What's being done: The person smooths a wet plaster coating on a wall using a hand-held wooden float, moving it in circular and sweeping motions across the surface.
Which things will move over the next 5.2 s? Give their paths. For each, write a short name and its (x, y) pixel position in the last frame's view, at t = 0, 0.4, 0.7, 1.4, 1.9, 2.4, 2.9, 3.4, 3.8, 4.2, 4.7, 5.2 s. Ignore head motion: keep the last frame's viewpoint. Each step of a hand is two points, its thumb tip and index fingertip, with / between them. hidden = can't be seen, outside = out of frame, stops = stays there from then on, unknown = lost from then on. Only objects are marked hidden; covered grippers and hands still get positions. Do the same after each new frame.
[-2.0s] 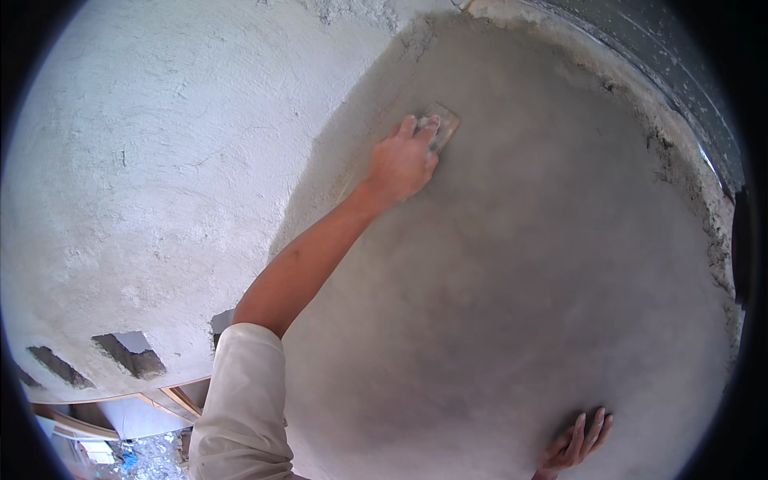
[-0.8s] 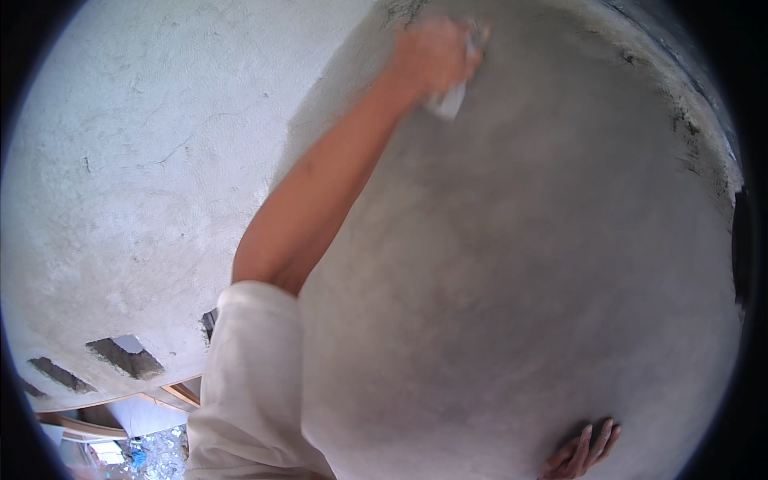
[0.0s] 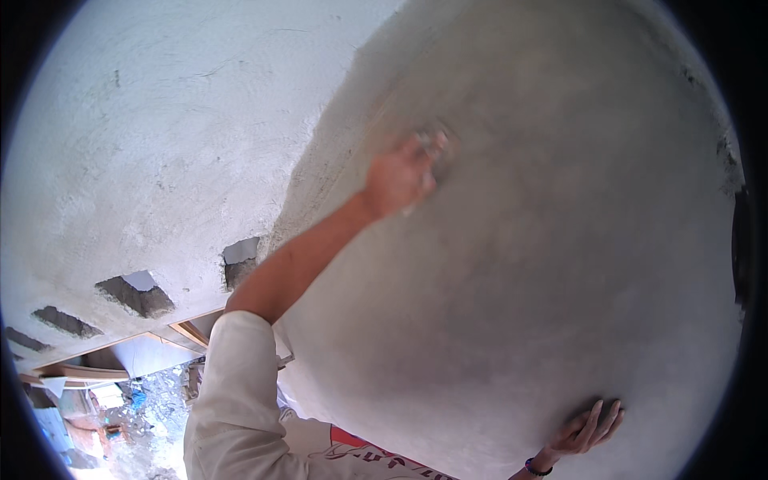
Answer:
rectangular wooden plastering float: (426, 162) (448, 107) (471, 65) (512, 43) (518, 53) (496, 35) (358, 189) (472, 51) (361, 189) (411, 138) (409, 143) (433, 110)
left hand: (431, 174)/(443, 138) (455, 100)/(453, 68) (480, 66)/(481, 35) (531, 35)/(522, 15) (532, 48)/(534, 23) (511, 13)/(498, 0) (364, 196)/(368, 163) (483, 39)/(478, 14) (363, 189)/(361, 158) (420, 130)/(419, 105) (414, 124)/(408, 104) (443, 90)/(439, 70)

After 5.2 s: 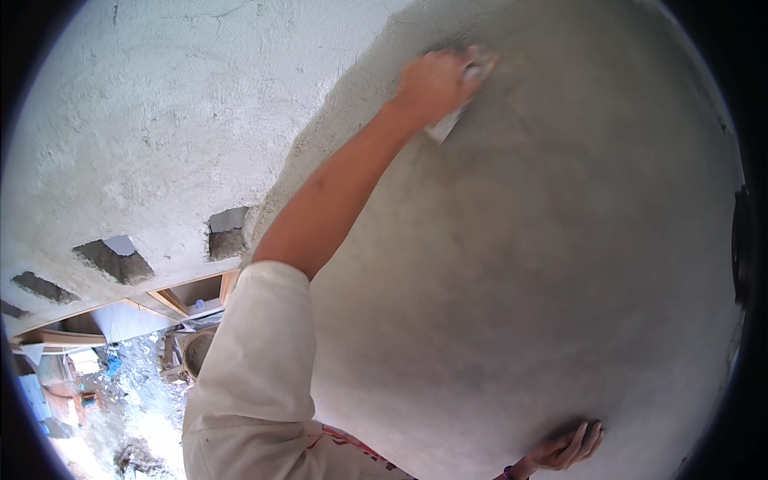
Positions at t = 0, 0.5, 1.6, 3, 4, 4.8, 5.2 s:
rectangular wooden plastering float: (460, 94) (478, 63) (550, 107) (393, 135) (395, 163) (483, 70) (378, 159)
left hand: (475, 75)/(472, 54) (498, 53)/(493, 33) (571, 101)/(576, 75) (401, 127)/(404, 102) (401, 155)/(403, 128) (501, 51)/(492, 34) (385, 153)/(386, 128)

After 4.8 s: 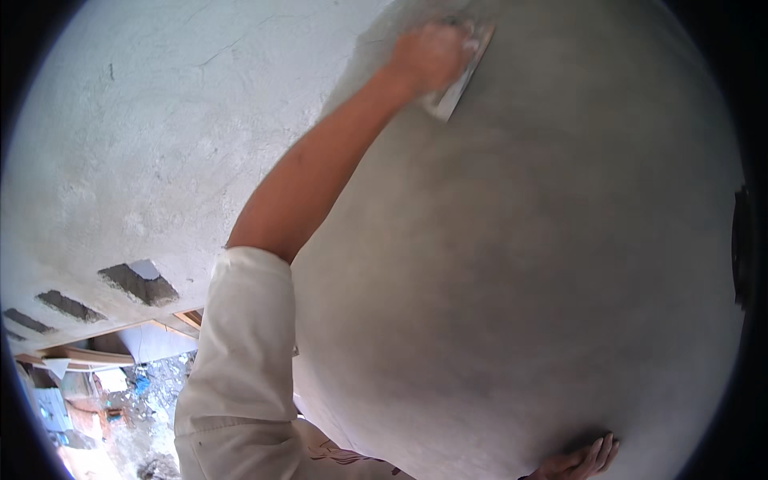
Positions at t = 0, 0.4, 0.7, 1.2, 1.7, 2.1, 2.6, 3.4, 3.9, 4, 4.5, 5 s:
rectangular wooden plastering float: (458, 70) (372, 174) (440, 102) (420, 95) (458, 62) (516, 17) outside (648, 175) (673, 150) (635, 87) (336, 285) (338, 359)
left hand: (471, 46)/(461, 31) (377, 167)/(376, 143) (452, 107)/(451, 78) (435, 88)/(432, 64) (480, 47)/(474, 35) outside outside (661, 161)/(669, 131) (690, 158)/(689, 130) (658, 85)/(648, 61) (329, 255)/(344, 260) (337, 336)/(348, 336)
right hand: (586, 454)/(603, 436) (595, 443)/(609, 429) (591, 443)/(604, 428) (592, 445)/(605, 430) (590, 449)/(603, 432) (587, 449)/(602, 432) (586, 446)/(597, 430) (586, 444)/(592, 430) (588, 442)/(593, 431) (588, 442)/(593, 431) (588, 444)/(596, 431) (638, 402)/(667, 380)

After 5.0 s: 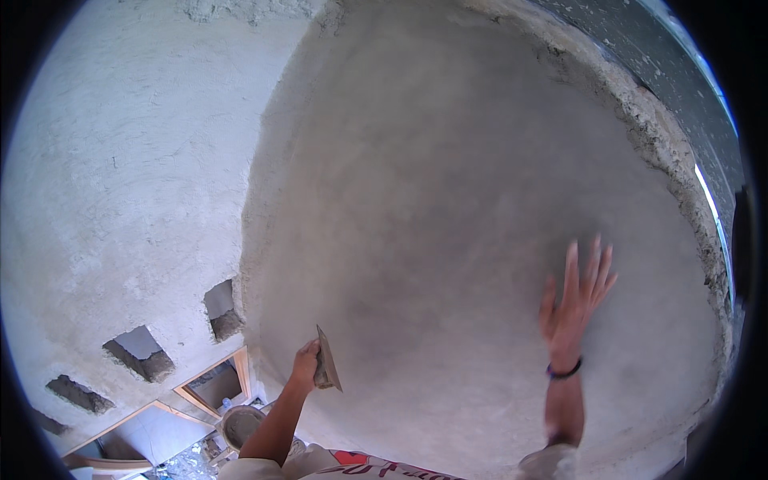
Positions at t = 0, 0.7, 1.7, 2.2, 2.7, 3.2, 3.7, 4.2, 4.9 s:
rectangular wooden plastering float: (326, 361) (321, 373) (446, 198) (431, 144) (456, 325) (479, 321) (500, 289) (440, 259) (433, 277)
left hand: (319, 341)/(328, 341) (311, 355)/(320, 352) (449, 196)/(459, 174) (440, 143)/(439, 118) (445, 326)/(465, 312) (473, 323)/(498, 313) (495, 287)/(518, 271) (446, 251)/(450, 225) (432, 289)/(442, 268)
right hand: (563, 274)/(576, 244) (481, 93)/(488, 58) (625, 360)/(635, 338) (630, 360)/(638, 338) (621, 353)/(641, 333) (613, 346)/(637, 325) (615, 345)/(635, 327) (607, 337)/(628, 319) (644, 390)/(663, 383)

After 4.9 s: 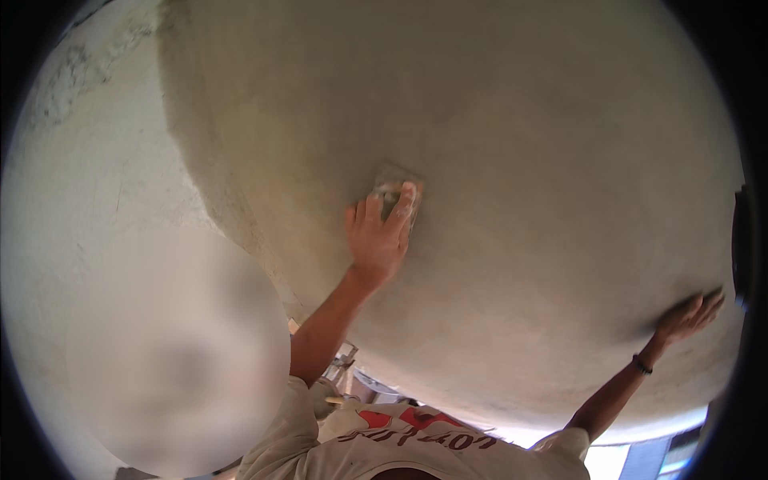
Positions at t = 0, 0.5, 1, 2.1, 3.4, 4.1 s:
rectangular wooden plastering float: (394, 198) (421, 234) (379, 260) (436, 259) (508, 263) (334, 242)
left hand: (399, 212)/(400, 184) (426, 229)/(427, 205) (384, 254)/(371, 235) (440, 263)/(442, 244) (515, 282)/(533, 262) (326, 229)/(314, 220)
right hand: (702, 301)/(722, 292) (705, 301)/(727, 290) (536, 193)/(537, 130) (671, 211)/(684, 158) (687, 196)/(690, 163) (691, 193)/(693, 156)

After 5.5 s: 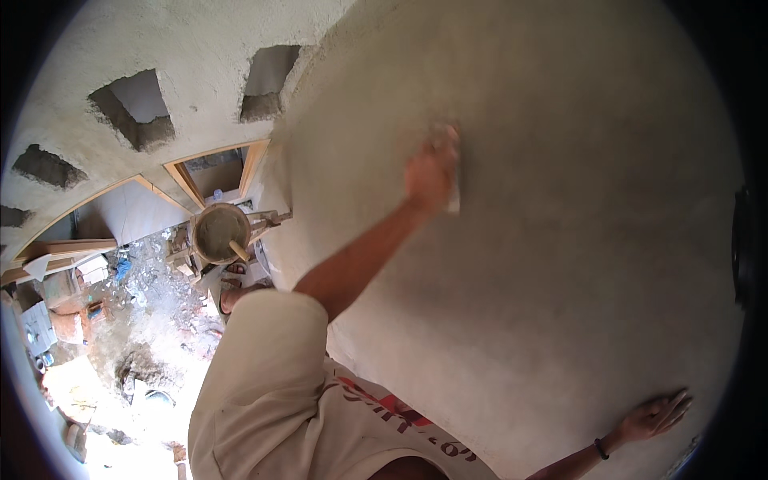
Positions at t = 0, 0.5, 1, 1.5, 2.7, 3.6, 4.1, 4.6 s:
rectangular wooden plastering float: (444, 168) (500, 145) (605, 153) (606, 140) hidden (538, 30) (448, 25) (316, 189)
left hand: (457, 159)/(462, 135) (512, 119)/(524, 97) (609, 157)/(638, 148) (606, 145)/(629, 135) unknown

